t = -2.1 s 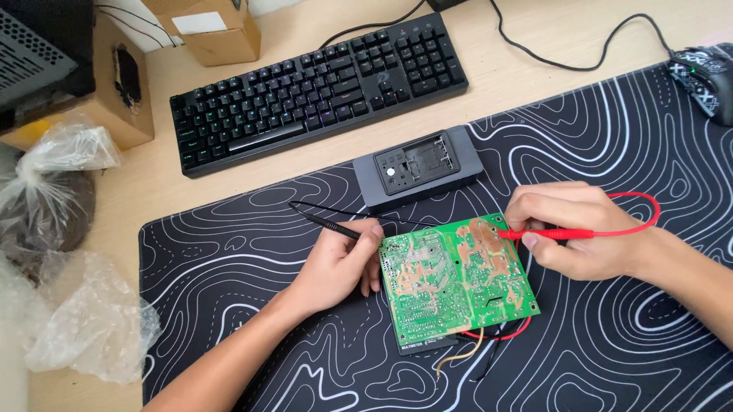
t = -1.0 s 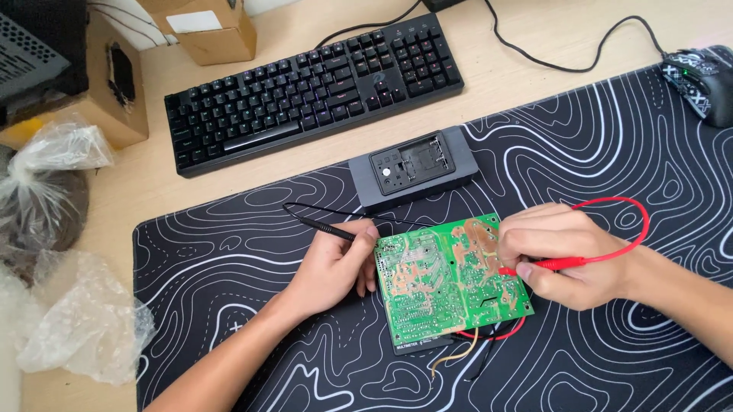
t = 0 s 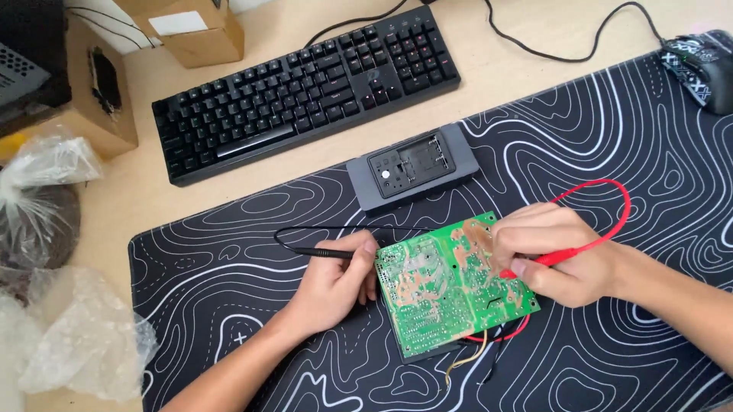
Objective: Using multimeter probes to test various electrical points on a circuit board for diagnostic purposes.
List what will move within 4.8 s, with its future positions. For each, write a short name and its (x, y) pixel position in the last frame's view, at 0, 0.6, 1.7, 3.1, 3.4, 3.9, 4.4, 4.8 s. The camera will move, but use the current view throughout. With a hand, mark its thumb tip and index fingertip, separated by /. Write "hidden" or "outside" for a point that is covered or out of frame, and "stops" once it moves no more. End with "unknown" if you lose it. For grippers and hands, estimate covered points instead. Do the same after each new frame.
red multimeter probe: (542, 262) (543, 259) (542, 261) (533, 295) (525, 299) (518, 303) (520, 302) (510, 305)
right hand: (513, 256)/(514, 276) (513, 253)/(515, 271) (515, 254)/(509, 273) (501, 291)/(510, 306) (493, 294)/(500, 308) (487, 300)/(497, 310) (487, 300)/(493, 308) (482, 302)/(482, 310)

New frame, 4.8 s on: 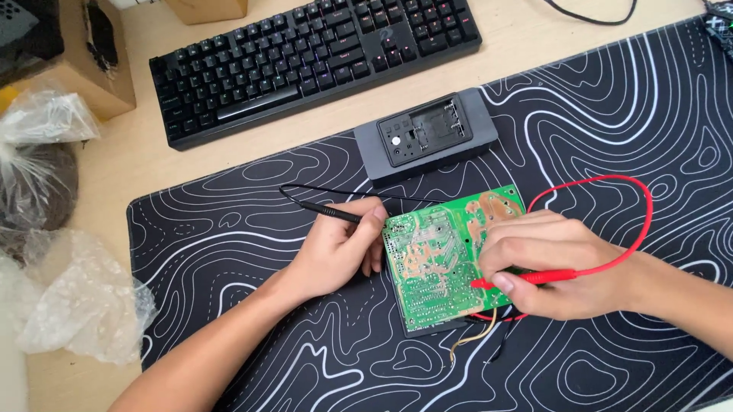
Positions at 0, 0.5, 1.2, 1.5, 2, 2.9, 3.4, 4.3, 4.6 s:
red multimeter probe: (526, 279) (522, 279) (509, 269) (499, 262) (488, 248) (515, 210) (546, 184) (564, 189) (564, 194)
right hand: (495, 276)/(495, 285) (489, 281)/(488, 293) (480, 283)/(476, 285) (475, 278)/(466, 274) (467, 265)/(450, 246) (487, 221)/(474, 218) (513, 188)/(508, 197) (533, 193)/(524, 208) (533, 200)/(525, 217)

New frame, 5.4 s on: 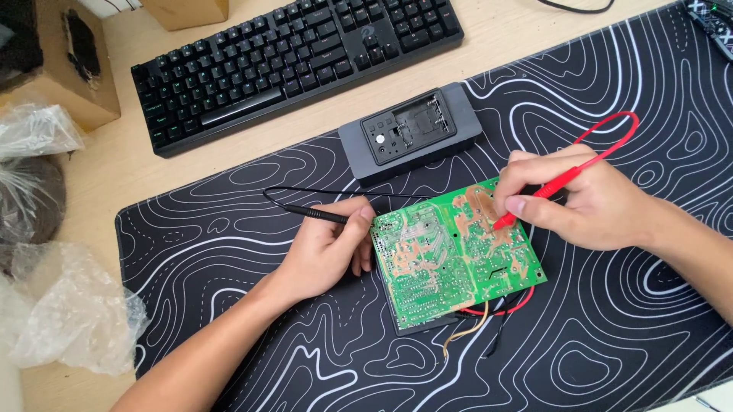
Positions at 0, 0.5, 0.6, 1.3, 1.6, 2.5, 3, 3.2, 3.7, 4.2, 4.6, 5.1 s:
red multimeter probe: (539, 197) (538, 192) (536, 193) (525, 174) (539, 176) (543, 199) (536, 210) (534, 211) (529, 202) (523, 189) (519, 182) (503, 185)
right hand: (507, 203)/(500, 216) (503, 195)/(495, 207) (503, 194)/(495, 208) (498, 175)/(488, 179) (510, 173)/(506, 187) (510, 199)/(513, 218) (500, 212)/(505, 230) (501, 209)/(505, 231) (499, 203)/(499, 220) (490, 198)/(485, 210) (489, 189)/(482, 196) (476, 191)/(469, 193)

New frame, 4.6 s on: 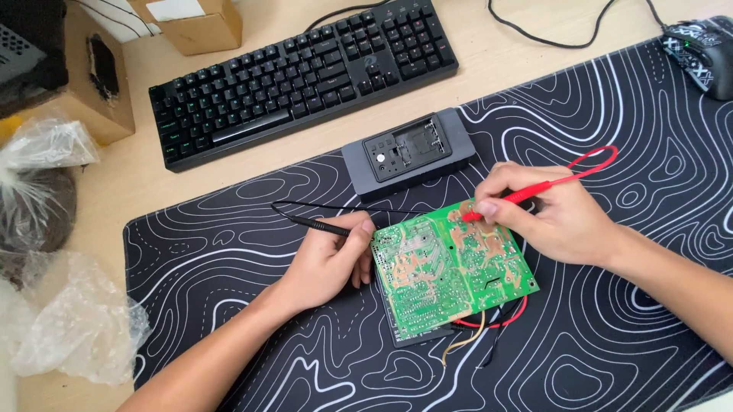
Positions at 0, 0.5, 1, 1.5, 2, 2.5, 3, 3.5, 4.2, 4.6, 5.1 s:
red multimeter probe: (510, 200) (495, 202) (519, 196) (535, 191) (532, 217) (530, 204) (521, 208) (510, 219) (508, 212) (496, 247) (494, 230)
right hand: (482, 206)/(475, 213) (469, 208)/(463, 209) (492, 192)/(488, 205) (503, 183)/(504, 208) (495, 213)/(512, 240) (499, 197)/(506, 226) (491, 204)/(492, 226) (479, 220)/(480, 237) (477, 215)/(469, 228) (460, 259)/(458, 270) (463, 238)/(457, 244)

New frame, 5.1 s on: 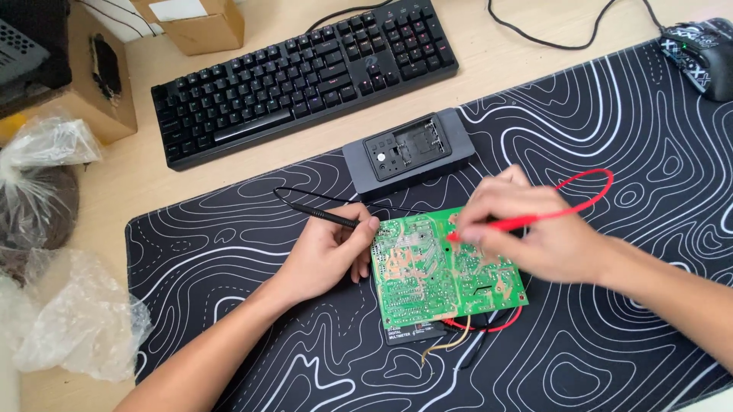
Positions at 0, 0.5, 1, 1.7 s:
red multimeter probe: (495, 228) (528, 198) (526, 211) (518, 187)
black multimeter probe: (332, 217) (333, 221) (332, 214) (350, 206)
left hand: (377, 223)/(367, 245) (376, 224)/(359, 251) (361, 228)/(361, 247) (368, 226)/(364, 253)
right hand: (464, 236)/(457, 242) (494, 197)/(498, 216) (486, 214)/(494, 232) (510, 207)/(494, 207)

